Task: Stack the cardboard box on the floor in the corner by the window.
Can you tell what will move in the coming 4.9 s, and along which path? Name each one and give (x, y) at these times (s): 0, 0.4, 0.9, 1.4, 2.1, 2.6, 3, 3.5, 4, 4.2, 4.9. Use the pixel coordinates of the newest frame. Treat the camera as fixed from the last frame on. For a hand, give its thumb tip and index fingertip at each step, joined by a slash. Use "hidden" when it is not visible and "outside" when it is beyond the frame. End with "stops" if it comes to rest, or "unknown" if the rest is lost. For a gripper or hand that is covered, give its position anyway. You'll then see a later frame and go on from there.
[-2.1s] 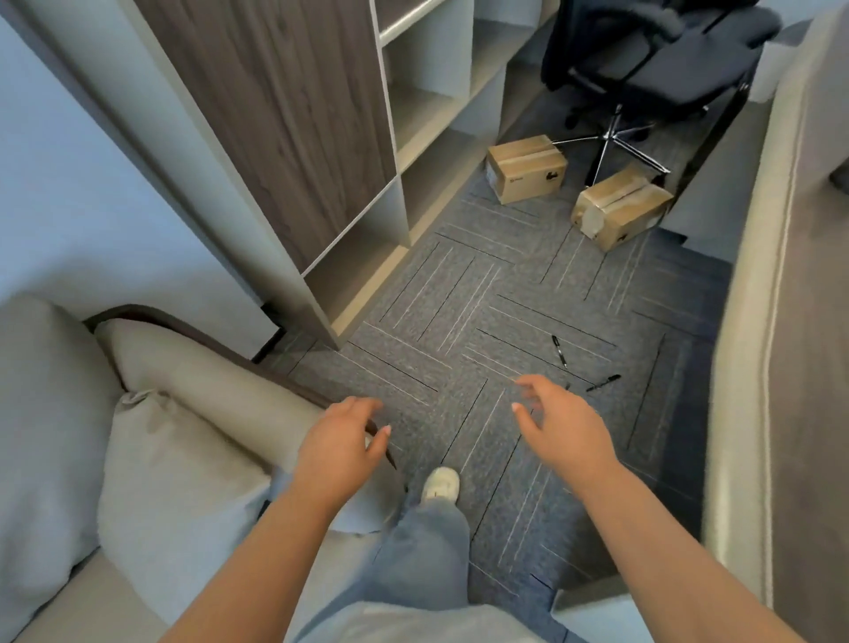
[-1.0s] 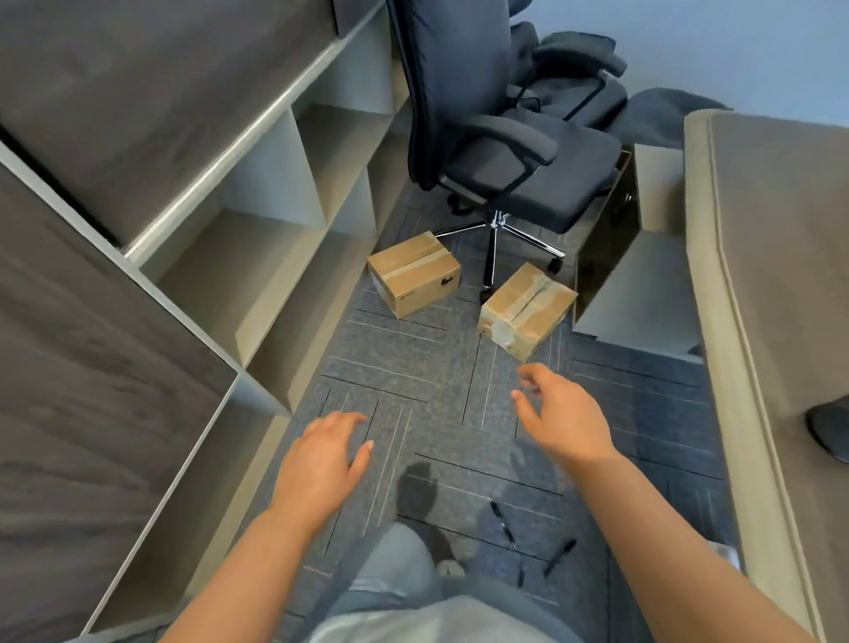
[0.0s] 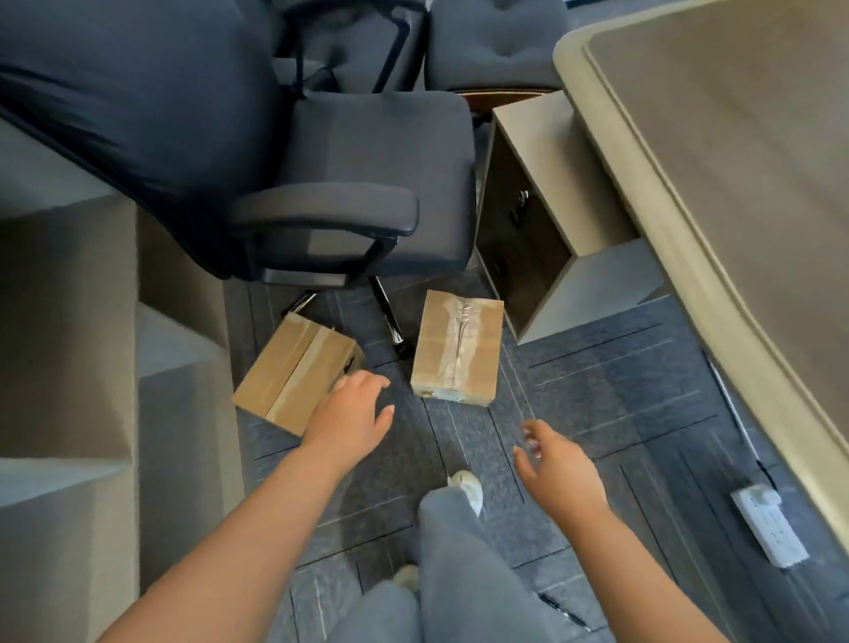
cardboard box with wide wrinkled tape: (458, 346) (458, 346) (460, 344) (459, 372) (462, 379) (485, 401) (490, 406) (531, 444) outside outside hidden
left hand: (393, 399)/(389, 375) (422, 359)/(419, 346) (427, 366)/(412, 355) (438, 411)/(418, 405) (450, 350)/(439, 322) (461, 371)/(445, 359) (463, 372)/(446, 359) (493, 387)/(464, 359) outside outside unknown
right hand: (515, 442)/(521, 421) (487, 369)/(490, 358) (478, 374)/(505, 363) (483, 395)/(510, 385) (477, 410)/(512, 413) (515, 417)/(535, 431) (522, 419)/(541, 434) (588, 488)/(611, 521) outside outside unknown

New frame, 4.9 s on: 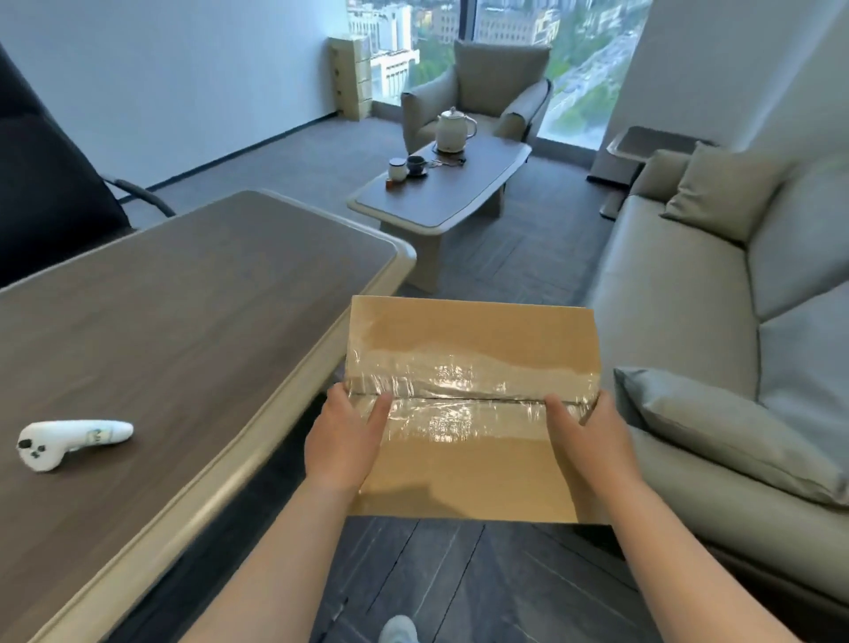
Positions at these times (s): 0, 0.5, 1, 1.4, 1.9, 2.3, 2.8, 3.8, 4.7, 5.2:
cardboard box with wide wrinkled tape: (471, 403) (515, 272) (515, 195) (484, 155) (471, 138) (433, 127) (347, 114) (249, 84) (223, 63) (240, 51)
left hand: (386, 387)/(353, 389) (453, 247)/(423, 250) (467, 178)/(437, 182) (447, 142)/(418, 149) (440, 129)/(412, 138) (408, 123)/(380, 134) (320, 115)/(298, 129) (222, 80)/(204, 93) (195, 57)/(182, 66) (215, 46)/(206, 54)
right hand: (550, 393)/(577, 395) (576, 273)/(599, 284) (562, 188)/(578, 194) (523, 148)/(537, 153) (502, 129)/(512, 135) (456, 115)/(461, 119) (366, 100)/(374, 103) (268, 75)/(277, 80) (243, 56)/(254, 61) (257, 46)/(268, 50)

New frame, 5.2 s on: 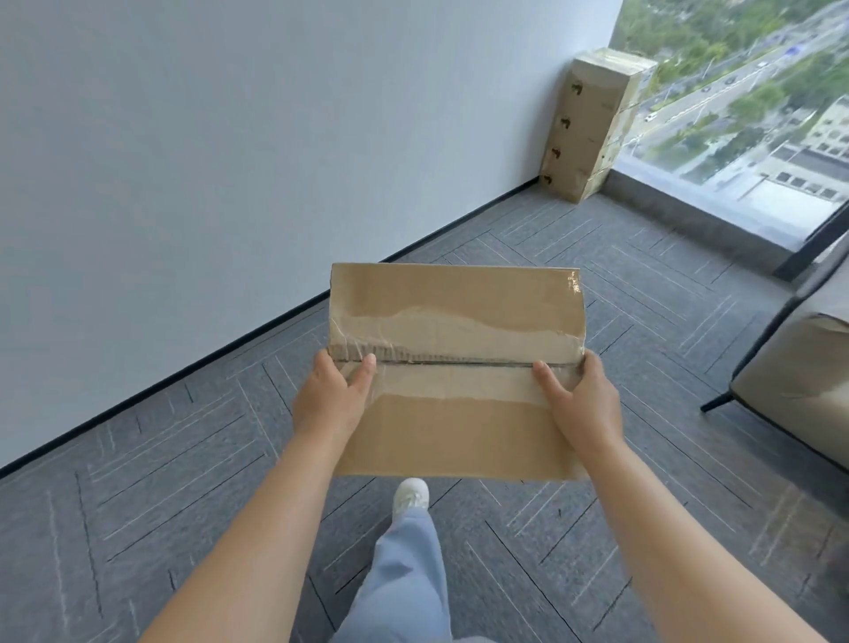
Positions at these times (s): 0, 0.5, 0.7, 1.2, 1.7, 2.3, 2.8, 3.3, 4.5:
cardboard box with wide wrinkled tape: (458, 367) (474, 207) (493, 178) (537, 98) (544, 51) (580, 15) outside outside (634, 12)
left hand: (368, 351)/(331, 355) (415, 182)/(392, 192) (440, 153)/(420, 164) (491, 88)/(470, 96) (507, 45)/(491, 52) (552, 6)/(540, 13) outside outside (612, 9)/(603, 15)
right hand: (538, 360)/(567, 352) (534, 217)/(558, 222) (546, 189)/(571, 196) (580, 102)/(598, 109) (580, 51)/(596, 59) (610, 18)/(625, 27) outside/(660, 5) outside/(668, 5) (657, 17)/(664, 28)

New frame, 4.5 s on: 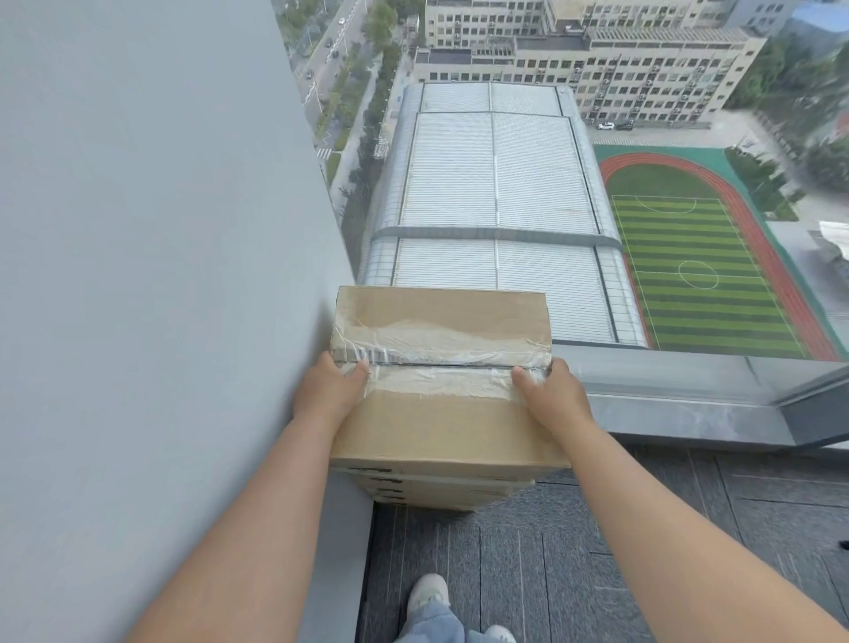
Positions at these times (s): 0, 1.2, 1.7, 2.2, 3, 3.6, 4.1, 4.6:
cardboard box with wide wrinkled tape: (443, 374) (442, 382) (442, 385) (442, 393) (442, 393) hidden hidden hidden
left hand: (361, 360)/(337, 362) (341, 413)/(329, 421) (347, 417)/(325, 423) (420, 440)/(404, 402) outside unknown
right hand: (517, 367)/(541, 368) (532, 412)/(550, 410) (534, 417)/(556, 410) (579, 464)/(591, 436) outside unknown

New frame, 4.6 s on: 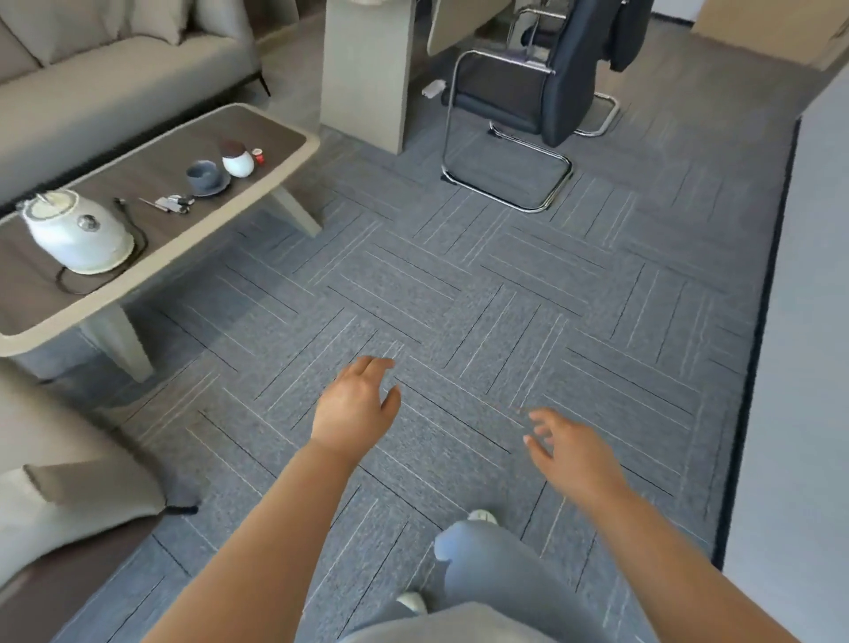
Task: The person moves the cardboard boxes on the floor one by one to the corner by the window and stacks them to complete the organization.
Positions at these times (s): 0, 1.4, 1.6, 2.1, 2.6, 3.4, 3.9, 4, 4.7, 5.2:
left hand: (394, 381)/(390, 357) (372, 47)/(369, 44) (369, 34)/(366, 33) (319, 12)/(314, 14) outside outside outside outside outside outside
right hand: (525, 433)/(528, 410) (442, 84)/(445, 87) (432, 57)/(435, 60) outside outside outside outside outside outside outside

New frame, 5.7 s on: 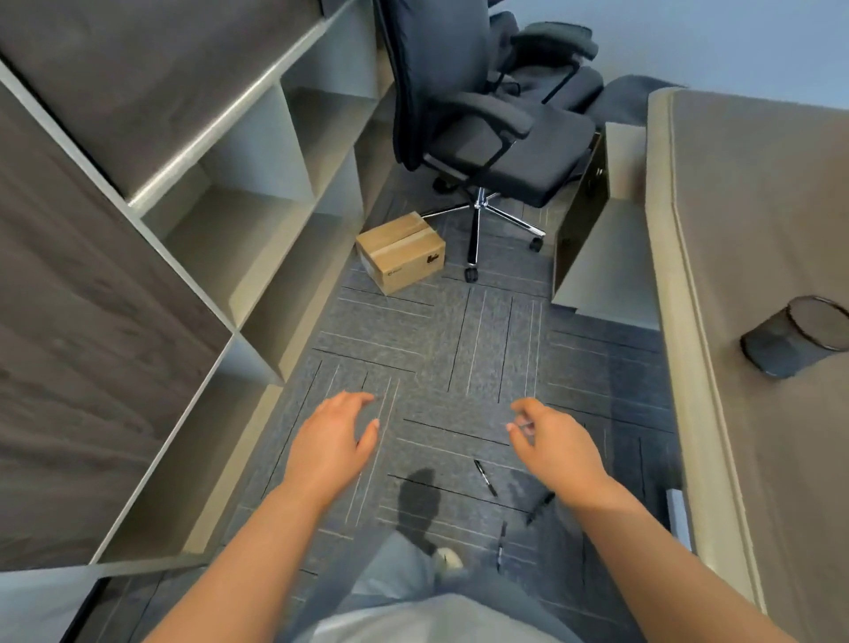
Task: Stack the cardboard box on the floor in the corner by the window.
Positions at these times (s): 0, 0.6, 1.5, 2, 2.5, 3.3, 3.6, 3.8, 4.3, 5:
cardboard box with narrow tape: (401, 252) (401, 252) (401, 252) (401, 252) (400, 250) (398, 238) (393, 210) (389, 188) (373, 161) (289, 275)
left hand: (375, 416)/(372, 391) (360, 210)/(359, 202) (385, 160)/(379, 161) (384, 228)/(376, 227) (381, 247)/(360, 247) (370, 223)/(354, 232) (360, 188)/(339, 200) (355, 164)/(332, 176) (338, 144)/(319, 162) (287, 279)/(285, 325)
right hand: (509, 422)/(511, 403) (449, 219)/(453, 216) (444, 146)/(444, 147) (423, 213)/(424, 212) (418, 234)/(428, 223) (412, 214)/(430, 211) (409, 179)/(428, 178) (408, 154)/(427, 153) (392, 119)/(406, 113) (279, 208)/(270, 197)

